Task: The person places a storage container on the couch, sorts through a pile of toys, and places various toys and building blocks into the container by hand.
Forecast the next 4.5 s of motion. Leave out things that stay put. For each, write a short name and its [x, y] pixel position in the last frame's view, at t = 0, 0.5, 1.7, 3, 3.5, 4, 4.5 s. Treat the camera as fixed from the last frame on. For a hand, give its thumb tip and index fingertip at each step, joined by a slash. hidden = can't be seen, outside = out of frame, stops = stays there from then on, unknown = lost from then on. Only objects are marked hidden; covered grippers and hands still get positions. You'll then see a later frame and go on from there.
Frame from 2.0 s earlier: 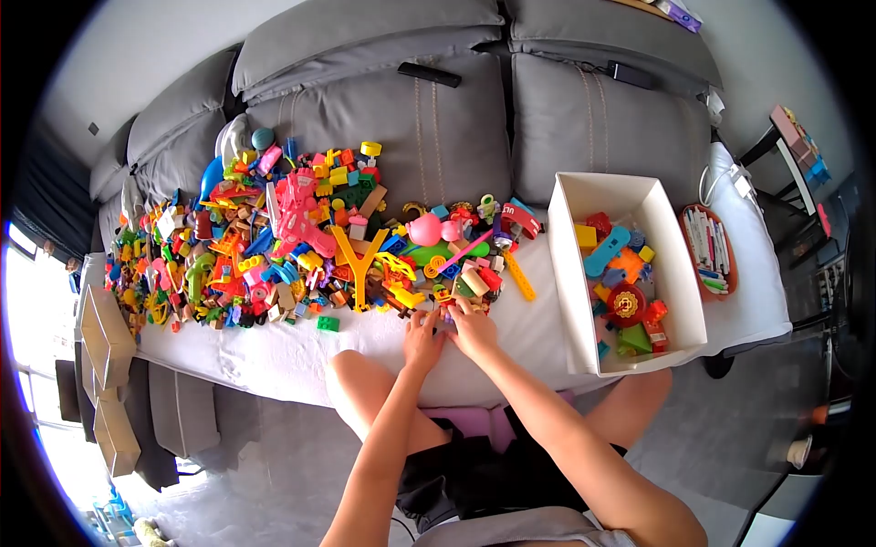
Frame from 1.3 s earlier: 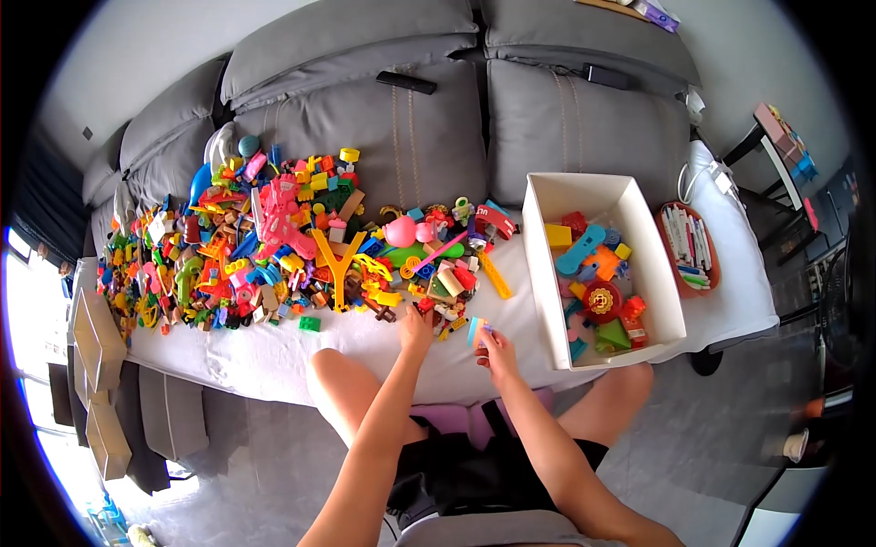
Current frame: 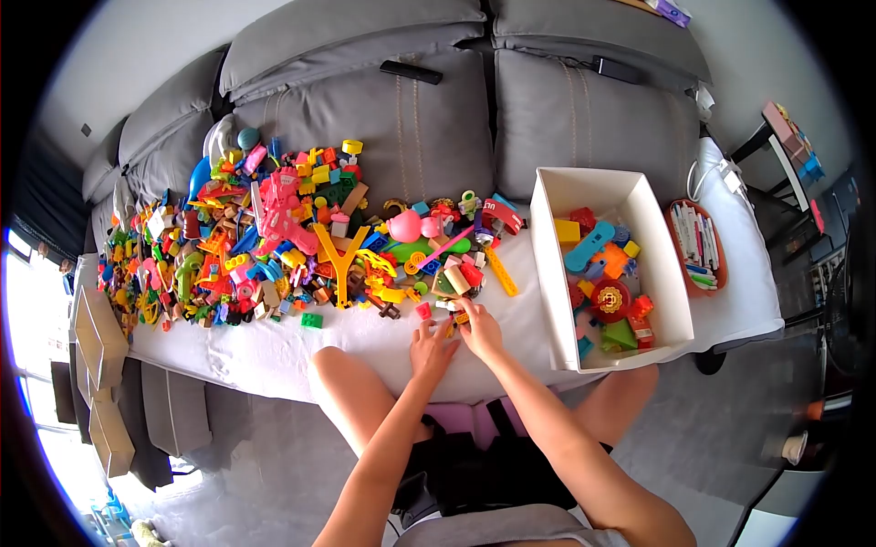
green and white toy figure: [468, 204] [468, 204] [468, 204] [468, 204] [468, 204] [465, 206] [451, 254]
round blue toy cup: hidden hidden hidden hidden hidden [495, 202] [480, 246]
small white toy figure: hidden hidden [482, 324] [612, 300] [584, 323] stops
left hand: [453, 344]/[448, 323] [448, 332]/[442, 330] [448, 316]/[440, 305] [628, 272]/[618, 260] [472, 255]/[473, 243] [471, 226]/[468, 195] [451, 268]/[452, 245]
right hand: [461, 326]/[461, 309] [500, 335]/[495, 343] [475, 331]/[485, 317] [621, 320]/[614, 303] [493, 241]/[509, 222] [486, 204]/[503, 210] [475, 260]/[479, 267]

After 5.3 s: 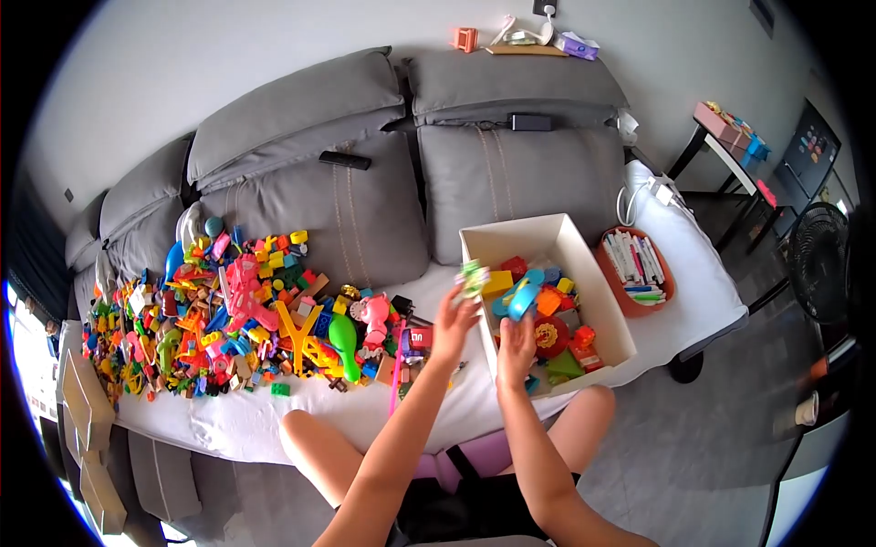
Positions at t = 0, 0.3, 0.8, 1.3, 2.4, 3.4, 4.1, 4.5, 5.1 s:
pink pig toy: [374, 313] [374, 313] [363, 312] [488, 266] stops
long pink stick: [397, 366] [397, 366] [397, 366] [397, 366] [402, 332] [518, 308] stops
yellow perforated strip: [421, 343] [421, 343] [421, 343] [421, 343] [421, 343] [421, 343] [421, 343] [421, 343] [426, 378]
red toy truck: [420, 336] [420, 336] [429, 319] [534, 317] hidden hidden hidden hidden hidden
green and white toy figure: [472, 279] [551, 274] [551, 274] [551, 274] [551, 274] hidden hidden hidden hidden
round blue toy cup: [521, 302] [544, 304] stops
wooden cylinder: [419, 344] [419, 344] [419, 344] hidden hidden [405, 372] [489, 309] [506, 345] hidden
purple toy vehicle: hidden hidden [411, 347] hidden [443, 346] hidden hidden hidden hidden
white and black toy piece: hidden hidden hidden hidden [430, 372] [442, 366] [530, 342] [530, 380] [530, 380]
left hand: [469, 302]/[462, 286] [421, 329]/[422, 317] [374, 333]/[366, 319] [494, 299]/[478, 269] [412, 357]/[410, 347] [429, 395]/[422, 368] [490, 317]/[488, 310] [427, 375]/[426, 367] [406, 383]/[400, 382]
right hand: [508, 321]/[517, 307] [465, 337]/[464, 323] [432, 327]/[446, 320] [515, 324]/[545, 306] [441, 360]/[437, 356] [443, 374]/[441, 362] [515, 350]/[523, 346] [449, 371]/[446, 359] [432, 392]/[430, 380]

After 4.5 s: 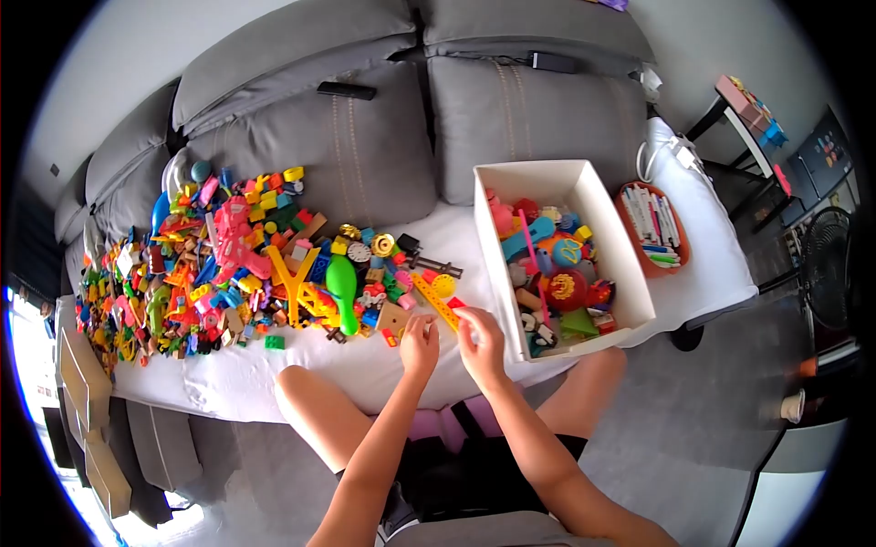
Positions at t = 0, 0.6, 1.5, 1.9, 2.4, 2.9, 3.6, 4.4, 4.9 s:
yellow perforated strip: [437, 302] [433, 328] [551, 249] stops
dark toy track piece: [437, 267] [437, 267] [437, 267] [437, 267] [437, 267] [437, 267] [437, 285] [523, 270] hidden
red building brick: [456, 305] [456, 305] [463, 307] [447, 345] [530, 300] hidden hidden hidden hidden
black block: [408, 243] [408, 243] [408, 243] [408, 243] [408, 243] [408, 243] [418, 261] [499, 234] hidden
left hand: [435, 326]/[433, 317] [411, 334]/[404, 332] [410, 335]/[409, 316] [426, 334]/[426, 318] [417, 298]/[411, 287] [432, 297]/[431, 283] [420, 282]/[428, 262] [482, 253]/[465, 235] [405, 338]/[405, 324]
right hand: [463, 324]/[460, 311] [440, 345]/[437, 331] [455, 324]/[460, 302] [441, 344]/[443, 330] [525, 314]/[543, 292] [450, 307]/[452, 280] [445, 292]/[444, 273] [528, 282]/[554, 262] [449, 329]/[448, 299]

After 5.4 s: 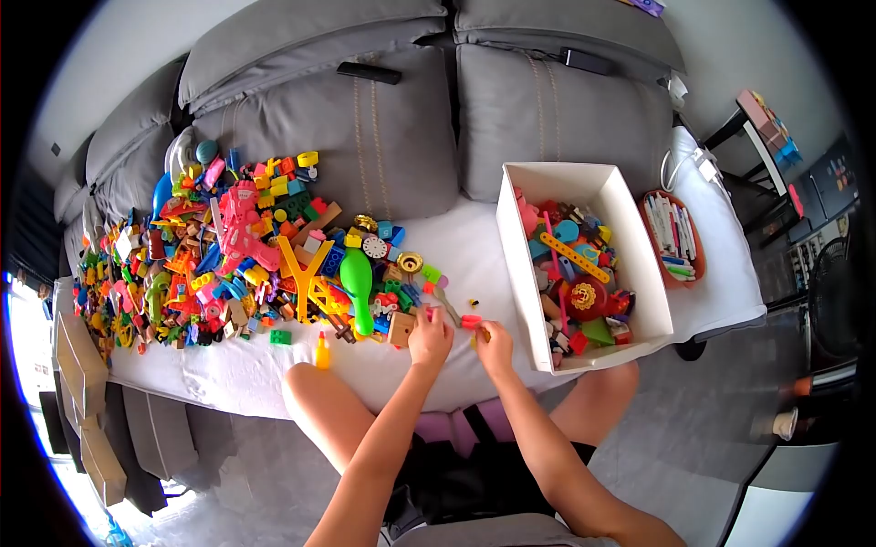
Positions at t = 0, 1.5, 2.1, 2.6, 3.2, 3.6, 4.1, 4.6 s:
green bowling pin: [357, 280] [357, 280] [357, 280] [358, 277] [476, 237] [590, 217] stops
square wooden block: [401, 330] [401, 330] [401, 330] [403, 326] [521, 309] [567, 293] stops
gray toy spoon: [448, 306] [448, 306] [448, 306] [448, 306] [448, 306] [448, 306] [458, 306] [468, 329]
small red toy piece: [471, 323] [483, 337] hidden hidden hidden hidden hidden hidden
left hand: [446, 325]/[441, 309] [437, 331]/[433, 321] [489, 322]/[491, 307] [366, 314]/[354, 293] [492, 302]/[474, 277] [482, 319]/[480, 305] [400, 342]/[371, 320] [405, 341]/[379, 327]
right hand: [479, 330]/[479, 323] [472, 334]/[471, 335] [537, 319]/[560, 294] [402, 342]/[412, 315] [528, 321]/[530, 318] [517, 331]/[521, 312] [457, 326]/[462, 321] [460, 345]/[458, 347]

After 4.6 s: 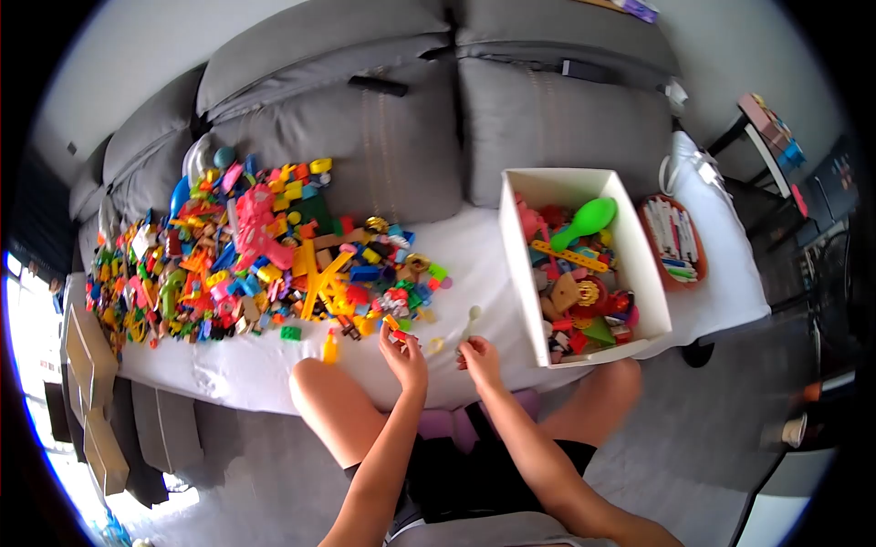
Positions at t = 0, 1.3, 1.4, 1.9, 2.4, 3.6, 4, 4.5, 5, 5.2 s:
small yellow bottle: [330, 349] [330, 349] [330, 349] [330, 349] [330, 349] [330, 349] [330, 349] [330, 349] [396, 338] [395, 342]
green building brick: [290, 332] [290, 332] [290, 332] [290, 332] [290, 332] [395, 341] [394, 331] [611, 277] hidden hidden
small blue block: hidden [391, 339] [390, 344] [458, 283] hidden hidden hidden hidden hidden hidden
left hand: [409, 336]/[384, 322] [393, 346]/[386, 326] [393, 349]/[385, 330] [469, 289]/[447, 274] [351, 336]/[343, 317] [403, 338]/[394, 329] [386, 329]/[379, 324] [442, 329]/[443, 319] [399, 357]/[399, 341] [399, 360]/[399, 346]
right hand: [461, 341]/[459, 344] [424, 329]/[432, 303] [426, 322]/[432, 307] [491, 309]/[499, 306] [420, 323]/[416, 307] [421, 335]/[419, 320] [432, 321]/[438, 309] [477, 321]/[480, 303] [434, 342]/[439, 329] [441, 338]/[447, 329]

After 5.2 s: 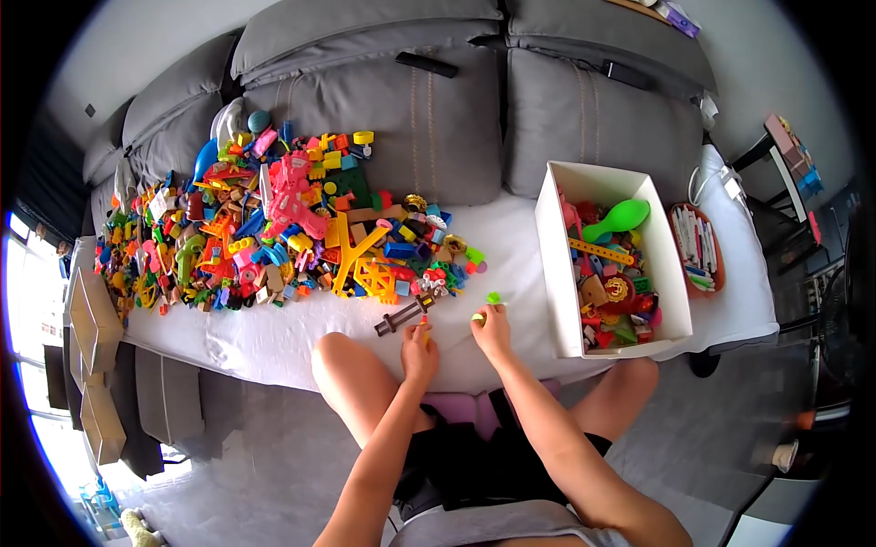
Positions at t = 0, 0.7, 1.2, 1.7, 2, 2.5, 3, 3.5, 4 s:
yellow hexagonal wheel: [374, 278] [374, 278] [374, 278] [374, 278] [374, 278] [374, 278] [382, 277] [435, 284] [586, 259]
small yellow bottle: [424, 323] [566, 265] hidden hidden hidden hidden hidden hidden hidden
brown toy track piece: [401, 317] [401, 317] [416, 307] [429, 307] [552, 246] hidden hidden hidden hidden
red and white toy figure: [433, 279] [433, 279] [433, 279] [433, 279] [433, 279] [433, 279] [447, 274] [509, 302] hidden
lime green brick: [493, 298] [493, 298] [493, 298] [492, 330] [576, 308] hidden hidden hidden hidden
small lime green toy: [478, 317] [596, 299] hidden hidden hidden hidden hidden hidden hidden
left hand: [429, 341]/[430, 327] [571, 270]/[567, 247] [409, 322]/[412, 304] [432, 325]/[432, 320] [555, 267]/[552, 252] [436, 298]/[438, 283] [394, 292]/[386, 270] [436, 291]/[433, 283] [553, 264]/[554, 255]
right hand: [473, 321]/[479, 313] [584, 304]/[601, 297] [496, 308]/[496, 290] [491, 331]/[489, 323] [577, 312]/[583, 296] [459, 310]/[452, 286] [448, 281]/[454, 268] [507, 296]/[507, 290] [607, 306]/[639, 295]

